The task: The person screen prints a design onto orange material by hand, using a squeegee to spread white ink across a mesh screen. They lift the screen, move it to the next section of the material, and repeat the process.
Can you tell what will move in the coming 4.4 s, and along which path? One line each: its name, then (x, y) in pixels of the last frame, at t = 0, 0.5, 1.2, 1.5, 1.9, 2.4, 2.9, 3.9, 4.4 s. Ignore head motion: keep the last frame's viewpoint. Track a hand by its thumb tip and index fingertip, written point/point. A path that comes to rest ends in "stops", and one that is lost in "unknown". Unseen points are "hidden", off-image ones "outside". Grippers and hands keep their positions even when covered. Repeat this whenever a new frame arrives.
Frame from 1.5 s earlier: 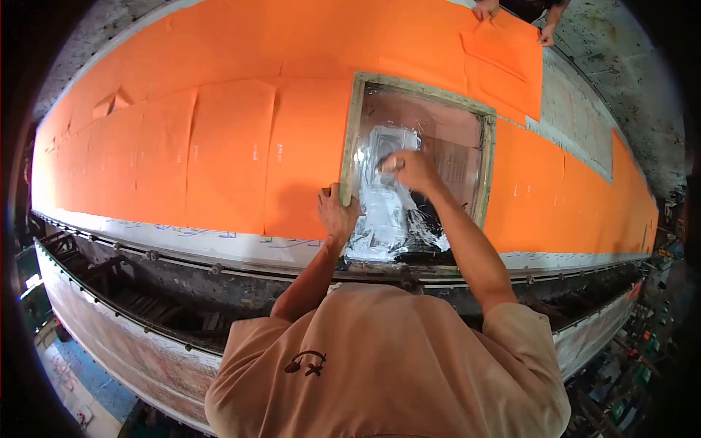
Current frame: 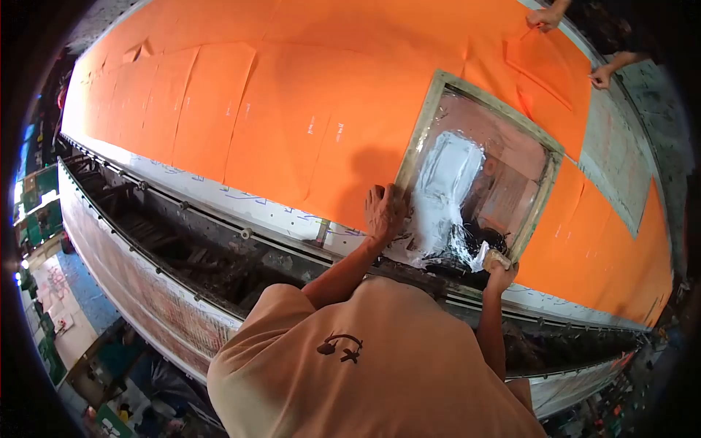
wooden-framed mesh printing screen: (473, 181) (476, 182) (496, 203) (542, 226) (534, 223) (541, 219) (543, 232) (572, 244) (583, 247)
small wooden-handled squeegee: (494, 260) (438, 186) (516, 258) (558, 264) (542, 277) (529, 209) (522, 230) (567, 285) (563, 251)
left hand: (400, 204)/(393, 189) (406, 195)/(394, 178) (429, 201)/(419, 188) (498, 225)/(490, 214) (488, 231)/(482, 219) (493, 230)/(486, 220) (497, 234)/(490, 223) (544, 257)/(541, 250) (544, 257)/(541, 248)
right hand: (499, 260)/(513, 251) (440, 194)/(438, 180) (521, 260)/(523, 255) (561, 269)/(561, 262) (544, 281)/(554, 270) (531, 214)/(534, 204) (524, 238)/(528, 225) (567, 290)/(571, 282) (565, 252)/(567, 246)

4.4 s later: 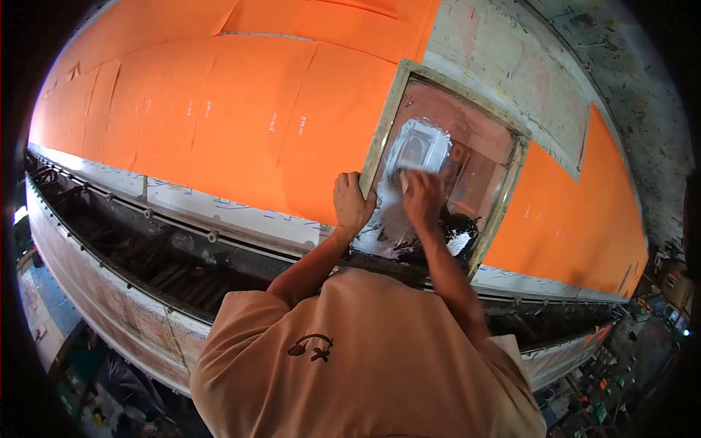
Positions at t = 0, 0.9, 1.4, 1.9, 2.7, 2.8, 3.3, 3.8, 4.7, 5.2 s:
wooden-framed mesh printing screen: (445, 171) (446, 197) (447, 193) (447, 178) (455, 184) (481, 191) (505, 211) (511, 202) (514, 207) (543, 224)
small wooden-handled squeegee: (405, 178) (480, 241) (473, 244) (421, 157) (481, 238) (504, 243) (520, 256) (502, 175) (524, 250) (548, 262)
left hand: (370, 189)/(359, 176) (381, 191)/(370, 180) (379, 195)/(367, 182) (379, 197)/(368, 182) (391, 201)/(381, 190) (421, 198)/(412, 188) (458, 220)/(452, 209) (461, 221)/(454, 209) (479, 224)/(471, 217) (511, 235)/(508, 228)
right hand: (409, 180)/(411, 170) (488, 246)/(493, 237) (474, 246)/(482, 235) (427, 162)/(420, 154) (482, 238)/(485, 237) (507, 247)/(509, 245) (522, 260)/(527, 249) (502, 181)/(502, 175) (528, 253)/(530, 247) (552, 265)/(552, 259)

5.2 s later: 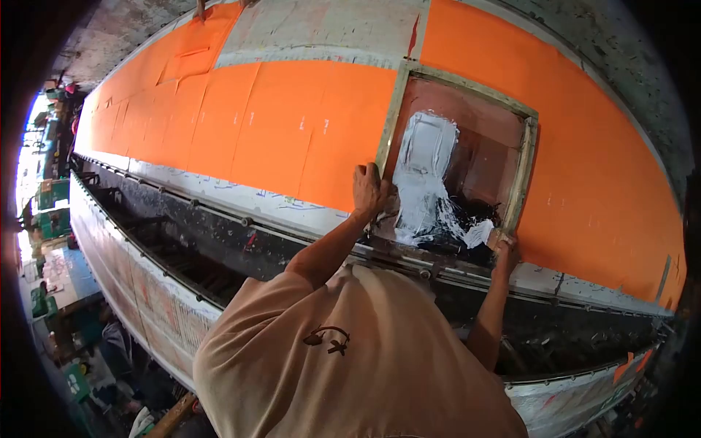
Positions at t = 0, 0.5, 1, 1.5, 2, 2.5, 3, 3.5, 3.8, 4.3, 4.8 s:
wooden-framed mesh printing screen: (452, 166) (451, 157) (444, 159) (492, 171) (526, 192) (522, 179) (520, 187) (559, 202) (574, 216) (576, 214) (573, 209)
small wooden-handled squeegee: (496, 239) (426, 121) (427, 129) (530, 235) (549, 257) (509, 158) (510, 167) (578, 253) (587, 263) (572, 250) (562, 228)
left hand: (386, 181)/(375, 170) (387, 181)/(373, 163) (387, 181)/(376, 166) (432, 180)/(421, 168) (475, 204)/(468, 194) (475, 205)/(464, 187) (478, 204)/(468, 192) (521, 206)/(510, 200) (543, 224)/(536, 219) stops
right hand: (502, 241)/(504, 234) (428, 136)/(423, 126) (430, 137)/(426, 124) (537, 239)/(537, 235) (554, 255)/(556, 250) (511, 167)/(508, 159) (512, 172)/(508, 162) (583, 257)/(582, 254) (592, 265)/(592, 264) (573, 251)/(573, 246) (565, 232)/(562, 225)

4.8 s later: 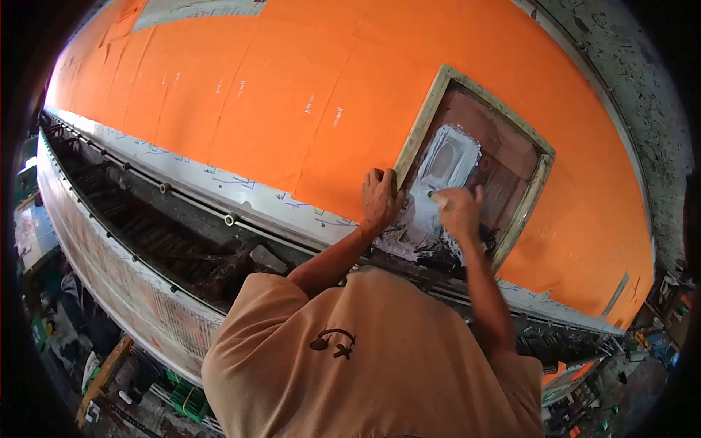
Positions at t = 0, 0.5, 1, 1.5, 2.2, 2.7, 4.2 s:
wooden-framed mesh printing screen: (462, 175) (479, 190) (529, 227) (529, 223) (527, 223) (532, 236) (542, 242)
small wooden-handled squeegee: (439, 198) (487, 252) (533, 276) (510, 256) (518, 208) (541, 271) (542, 218)
left hand: (401, 192)/(392, 175) (413, 188)/(401, 178) (487, 229)/(481, 222) (479, 232)/(475, 220) (480, 232)/(474, 219) (500, 227)/(494, 219) (505, 249)/(500, 239)
right hand: (444, 204)/(441, 194) (493, 251)/(501, 244) (539, 281)/(541, 275) (513, 260)/(514, 252) (518, 214)/(522, 203) (544, 275)/(545, 270) (538, 225)/(536, 219)

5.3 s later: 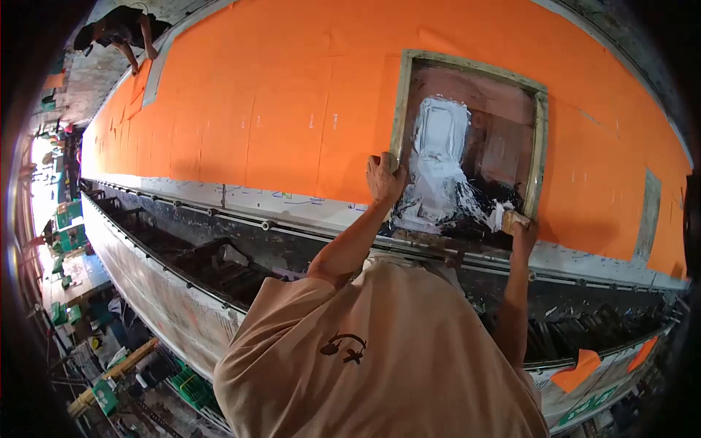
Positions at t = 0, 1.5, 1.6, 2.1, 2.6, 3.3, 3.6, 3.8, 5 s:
wooden-framed mesh printing screen: (467, 149) (528, 156) (546, 166) (544, 172) (547, 162) (559, 172) (596, 189) (598, 196) (602, 194)
small wooden-handled squeegee: (508, 220) (566, 211) (578, 214) (564, 236) (523, 170) (573, 220) (616, 228) (614, 243) (589, 174)
left hand: (401, 168)/(388, 158) (475, 160)/(465, 151) (500, 166)/(489, 157) (493, 190)/(485, 174) (498, 189)/(486, 170) (514, 180)/(506, 173) (563, 191)/(555, 186) (558, 204)/(556, 195) (570, 205)/(561, 200)
right hand: (516, 224)/(525, 214) (575, 215)/(575, 211) (585, 219)/(585, 216) (569, 233)/(574, 227) (528, 178)/(525, 167) (580, 220)/(584, 212) (620, 230)/(621, 227) (619, 247)/(620, 241) (590, 180)/(591, 168)

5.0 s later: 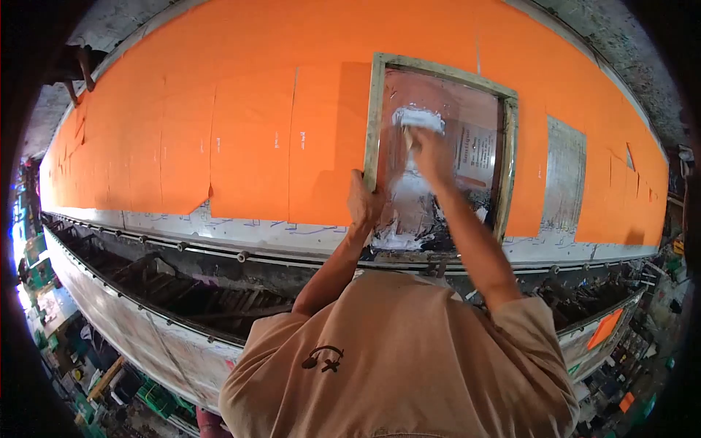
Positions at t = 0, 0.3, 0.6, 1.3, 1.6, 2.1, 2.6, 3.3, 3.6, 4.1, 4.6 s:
wooden-framed mesh printing screen: (440, 159) (452, 160) (519, 169) (518, 174) (519, 169) (526, 178) (574, 184) (602, 202) stops
small wooden-handled squeegee: (410, 137) (486, 212) (554, 211) (509, 207) (492, 172) (497, 185) (591, 226) (609, 237) (607, 237) (595, 208) (592, 202)
left hand: (380, 181)/(366, 177) (383, 177)/(373, 170) (470, 178)/(459, 175) (469, 194)/(461, 185) (470, 191)/(460, 181) (484, 189)/(473, 184) (537, 176)/(530, 175) (581, 210)/(574, 202) stops
right hand: (413, 145)/(410, 130) (490, 208)/(492, 205) (559, 213)/(557, 210) (515, 208)/(513, 201) (496, 180)/(492, 167) (500, 193)/(499, 181) (596, 228)/(596, 223) (612, 240)/(613, 230) (609, 240)/(611, 229) (597, 211)/(596, 208) (595, 206)/(592, 200)

